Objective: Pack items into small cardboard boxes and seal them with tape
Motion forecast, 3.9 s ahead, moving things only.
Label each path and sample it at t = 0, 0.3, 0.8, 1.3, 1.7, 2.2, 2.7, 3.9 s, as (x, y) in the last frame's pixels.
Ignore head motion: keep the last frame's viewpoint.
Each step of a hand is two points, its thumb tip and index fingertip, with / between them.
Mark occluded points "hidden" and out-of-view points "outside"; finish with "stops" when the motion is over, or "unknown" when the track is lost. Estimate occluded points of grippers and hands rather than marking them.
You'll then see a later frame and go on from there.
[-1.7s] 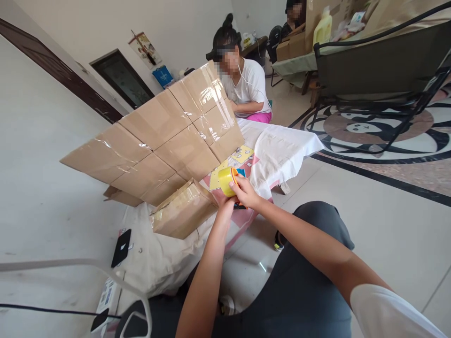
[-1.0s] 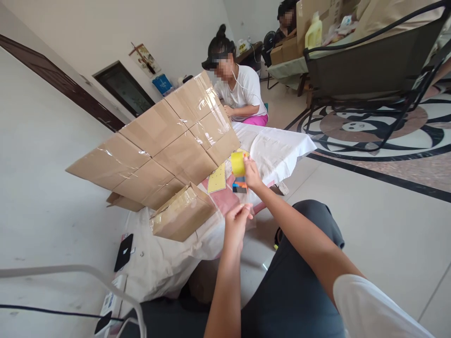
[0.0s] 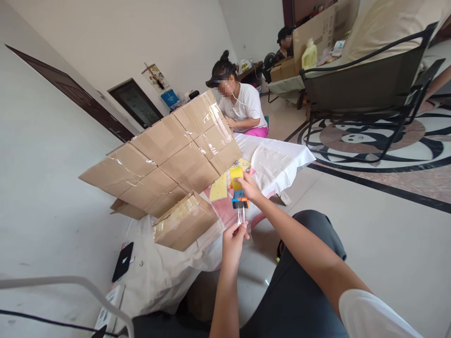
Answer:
left hand: (247, 221)/(250, 227) (246, 222)/(249, 229) (247, 225)/(248, 226) (246, 222)/(247, 224) (243, 222)/(247, 225) (238, 220)/(245, 224) (240, 224)/(238, 224) (238, 232)/(240, 247)

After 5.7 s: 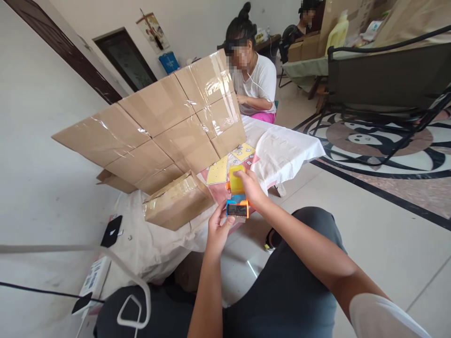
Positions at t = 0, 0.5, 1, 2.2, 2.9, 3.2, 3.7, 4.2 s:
orange and blue tape dispenser with yellowish roll: (237, 191) (234, 197) stops
left hand: (233, 215)/(228, 200) (233, 219)/(225, 203) (232, 219)/(224, 203) (234, 222)/(223, 204) (236, 221)/(225, 205) (235, 220)/(225, 204) (235, 221)/(226, 206) (230, 218)/(218, 202)

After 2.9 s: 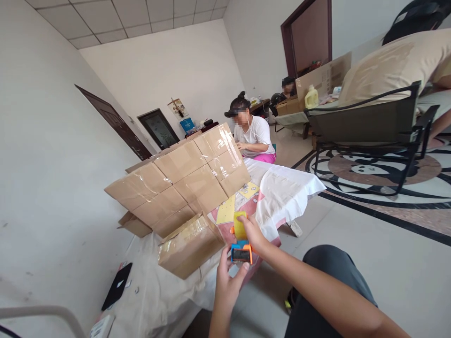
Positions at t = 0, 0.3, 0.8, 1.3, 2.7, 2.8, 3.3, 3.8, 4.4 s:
orange and blue tape dispenser with yellowish roll: (241, 238) (241, 238) (241, 239) (241, 237) (240, 223) (240, 230) (242, 215) (240, 232) (246, 213)
left hand: (245, 262)/(234, 245) (244, 261)/(234, 244) (245, 263)/(235, 247) (239, 258)/(227, 242) (235, 256)/(236, 263) (237, 257)/(238, 264) (233, 257)/(234, 265) stops
right hand: (238, 217)/(239, 220) (238, 217)/(238, 219) (238, 219)/(238, 222) (237, 217)/(237, 220) (238, 213)/(236, 217) (240, 210)/(235, 215) (238, 213)/(239, 216) (243, 208)/(238, 214) (238, 213)/(240, 215)

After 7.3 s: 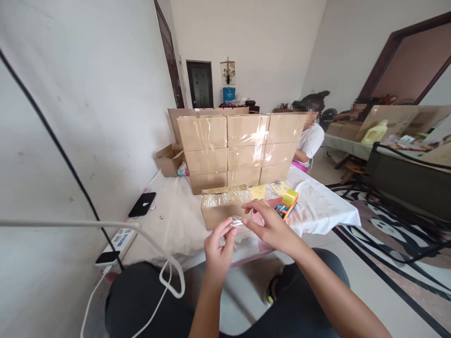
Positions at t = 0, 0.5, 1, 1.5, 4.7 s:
strip of clear tape: (240, 221) (218, 213) (214, 190) (213, 194) hidden
left hand: (234, 229)/(232, 219) (223, 225)/(210, 205) (210, 198)/(211, 189) (206, 201)/(207, 185) unknown
right hand: (244, 220)/(240, 212) (223, 204)/(224, 209) (216, 179)/(218, 184) (215, 189)/(218, 193) (285, 186)/(282, 186)

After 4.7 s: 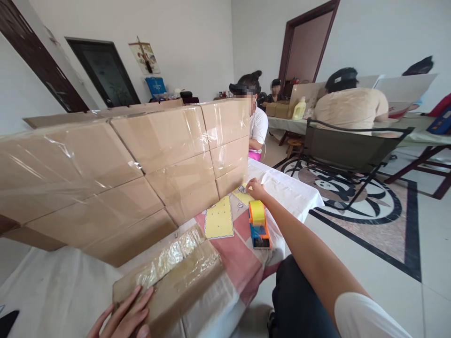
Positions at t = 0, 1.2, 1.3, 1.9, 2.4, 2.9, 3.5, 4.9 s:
small white and purple sticker: (244, 187) (234, 205) (226, 217) (213, 252) (214, 260) (212, 256) stops
right hand: (248, 190)/(246, 191) (237, 207)/(231, 203) (232, 217)/(224, 213) (217, 249)/(198, 231) (215, 260)/(201, 232) (224, 277)/(209, 249) (225, 280)/(209, 254) (221, 281)/(207, 254)

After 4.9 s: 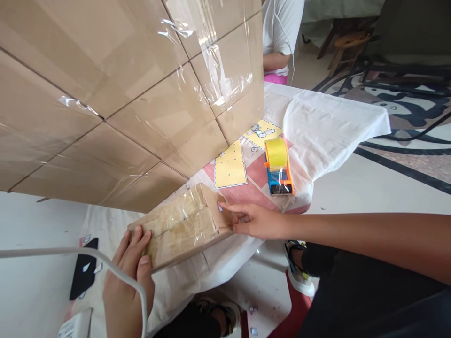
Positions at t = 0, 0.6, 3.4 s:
right hand: (232, 229)/(217, 205) (238, 230)/(219, 211) (231, 248)/(217, 208)

